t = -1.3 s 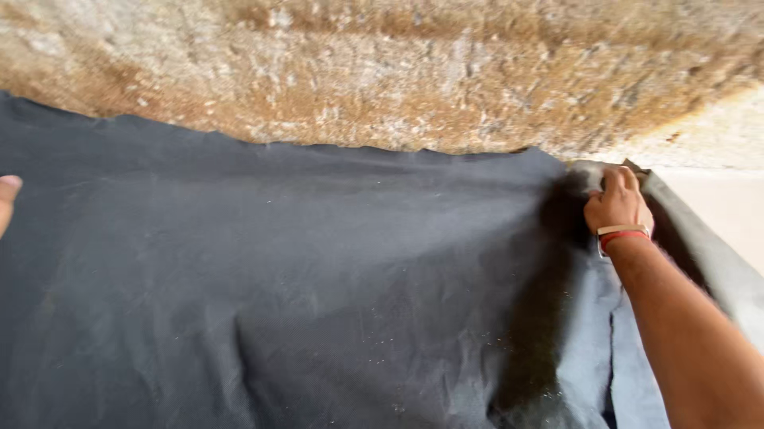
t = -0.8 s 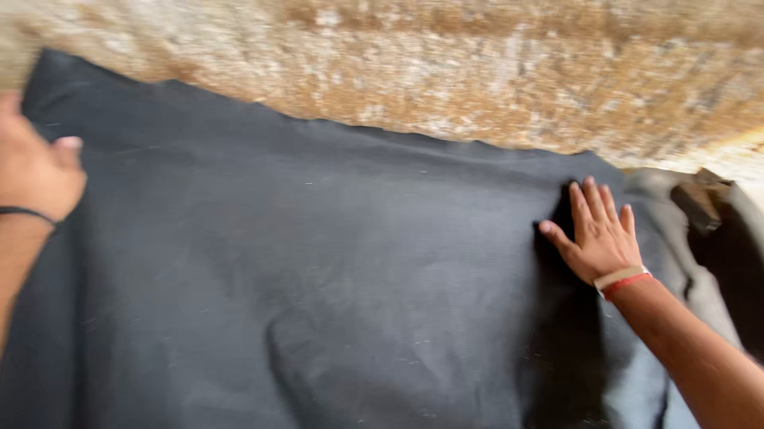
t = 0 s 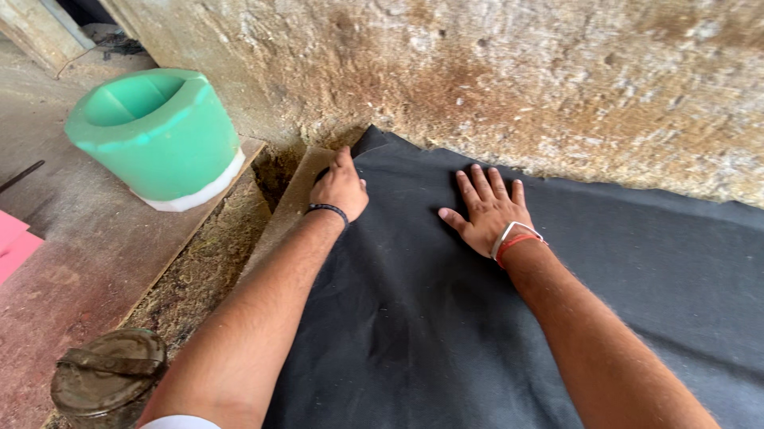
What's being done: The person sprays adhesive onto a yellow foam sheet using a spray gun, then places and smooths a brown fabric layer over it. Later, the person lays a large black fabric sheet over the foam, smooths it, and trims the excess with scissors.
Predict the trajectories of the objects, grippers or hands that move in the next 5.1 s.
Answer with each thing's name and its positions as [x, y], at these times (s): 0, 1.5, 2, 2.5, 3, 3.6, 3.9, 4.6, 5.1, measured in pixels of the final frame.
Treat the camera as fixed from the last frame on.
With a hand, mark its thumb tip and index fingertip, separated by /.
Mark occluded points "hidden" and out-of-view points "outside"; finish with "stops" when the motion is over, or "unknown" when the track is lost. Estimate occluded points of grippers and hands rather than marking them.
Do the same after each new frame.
large black fabric sheet: [633, 381] outside outside hidden outside outside outside outside outside
left hand: [361, 180]/[342, 147] outside outside outside outside outside outside outside outside
right hand: [439, 210]/[460, 171] outside outside outside outside outside outside unknown

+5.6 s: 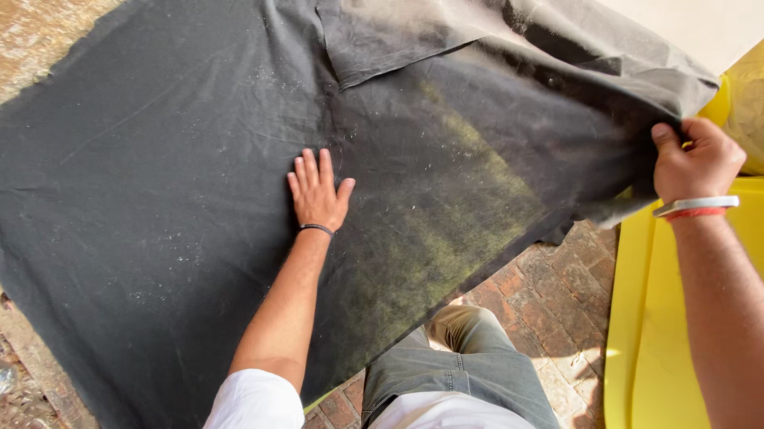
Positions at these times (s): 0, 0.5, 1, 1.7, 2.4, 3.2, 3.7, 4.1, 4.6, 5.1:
large black fabric sheet: [334, 167] [310, 143] [298, 132] [291, 109] [288, 103] [294, 93] [312, 91] [314, 91] [315, 99] [318, 106]
left hand: [357, 180]/[326, 148] [542, 223]/[537, 172] [343, 137]/[299, 125] [304, 93]/[258, 90] [433, 29]/[417, 7] outside outside outside [299, 0]/outside [481, 118]/[467, 84]
right hand: [661, 139]/[675, 142] [610, 148]/[617, 145] [434, 17]/outside outside outside outside outside outside [336, 19]/outside [420, 96]/[414, 53]

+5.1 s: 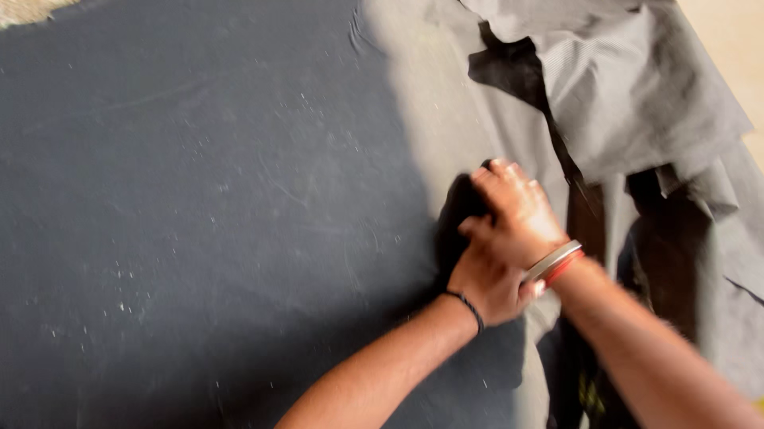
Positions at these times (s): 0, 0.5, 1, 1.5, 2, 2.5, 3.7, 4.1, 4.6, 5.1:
large black fabric sheet: [346, 191] [321, 229] [234, 295] [46, 361] [139, 246] [81, 171] [118, 341] [113, 421] outside outside
left hand: [537, 286]/[535, 235] [522, 416]/[522, 364] [222, 387]/[173, 372] outside [65, 266]/[13, 234] [23, 237]/outside [103, 329]/[64, 287] outside/[92, 384] outside outside
right hand: [473, 227]/[483, 172] [494, 326]/[516, 272] [369, 363]/[367, 309] [113, 370]/[102, 317] [38, 245]/[33, 194] outside [59, 407]/[57, 355] outside outside outside

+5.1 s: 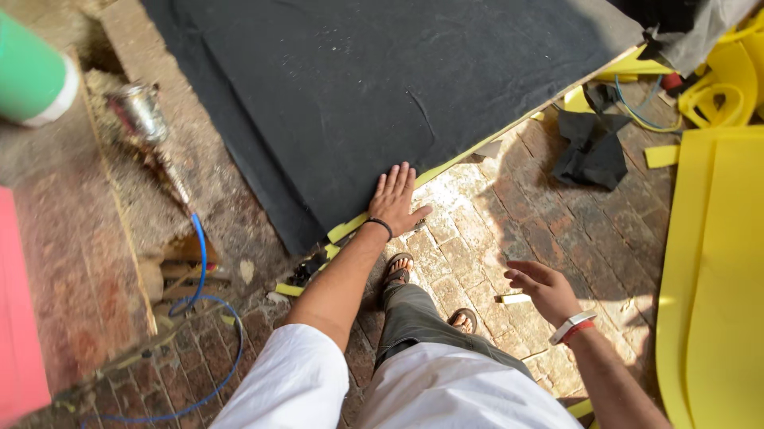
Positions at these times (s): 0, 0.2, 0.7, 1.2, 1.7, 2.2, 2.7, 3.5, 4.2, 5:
left hand: [432, 206]/[411, 165] [459, 195]/[439, 151] [501, 193]/[499, 149] [375, 209]/[338, 195] [356, 245]/[313, 229] [402, 230]/[367, 199] [432, 208]/[398, 175] [484, 152]/[446, 124] [419, 165]/[392, 149] [475, 119]/[431, 100]
right hand: [514, 272]/[507, 263] [520, 272]/[516, 263] [514, 248]/[512, 240] [426, 178]/[424, 165] [396, 227]/[370, 181] [415, 224]/[393, 186] [439, 174]/[442, 143] [578, 38]/[604, 8] [510, 76]/[526, 37] outside

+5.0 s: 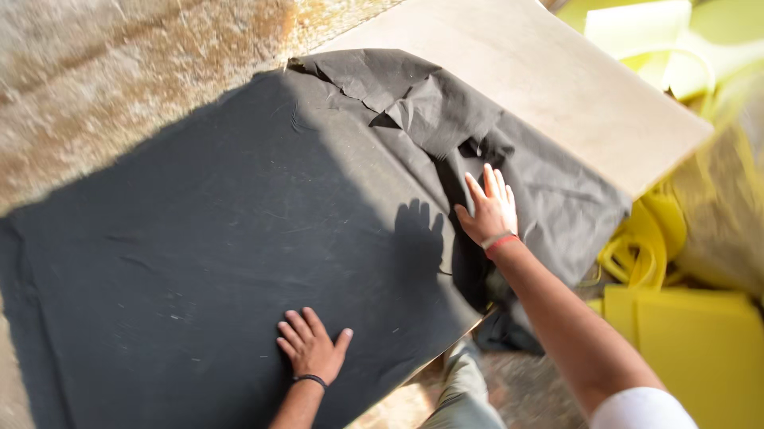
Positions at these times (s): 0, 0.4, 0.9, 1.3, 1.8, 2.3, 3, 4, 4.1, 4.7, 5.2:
large black fabric sheet: [310, 244] [311, 223] [309, 216] [303, 231] [298, 237] [297, 234] [326, 252] [326, 229] [330, 229] [337, 223] [336, 229]
large metal scissors: hidden hidden hidden [469, 207] [466, 216] [502, 193] outside [515, 404] [509, 409] [456, 348] [467, 350]
left hand: [346, 331]/[303, 311] [360, 319]/[304, 309] [392, 272]/[355, 265] [414, 225]/[413, 228] [425, 225]/[415, 231] [462, 233]/[455, 243] [505, 239]/[516, 249] [515, 303]/[514, 303] [519, 305]/[524, 304] [518, 298]/[540, 301] [519, 292]/[541, 291]
right hand: [454, 211]/[466, 176] [422, 207]/[427, 176] [506, 195]/[510, 192] [475, 217]/[468, 212] [474, 249]/[485, 229] [536, 214]/[519, 209] [712, 256]/[716, 244] outside outside [424, 360]/[418, 378] [442, 356]/[432, 373]

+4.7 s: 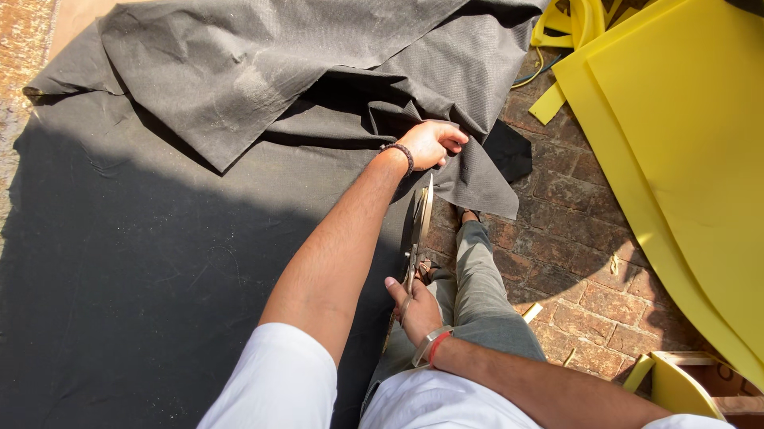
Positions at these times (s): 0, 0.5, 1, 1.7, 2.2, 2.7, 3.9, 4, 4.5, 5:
large black fabric sheet: [203, 232] [207, 239] [209, 241] [209, 237] [217, 237] [217, 240] [220, 230] [214, 242] [208, 252] [209, 255]
large metal scissors: [415, 248] [427, 242] [424, 237] [477, 224] [467, 253] [490, 226] [411, 177] [409, 174] [385, 159] [392, 248]
left hand: [446, 153]/[470, 138] [443, 146]/[464, 127] [448, 141]/[461, 124] [444, 154]/[455, 136] [438, 126]/[447, 119] [457, 139]/[461, 131] [449, 112]/[452, 94] [451, 111]/[452, 88] [284, 308]/[272, 304] outside
right hand: [392, 281]/[400, 298] [405, 267]/[410, 284] [402, 261]/[403, 279] [462, 260]/[464, 271] [461, 294]/[485, 299] [501, 266]/[526, 250] [454, 193]/[463, 186] [450, 189]/[455, 180] [399, 187]/[426, 172] [407, 284]/[436, 278]

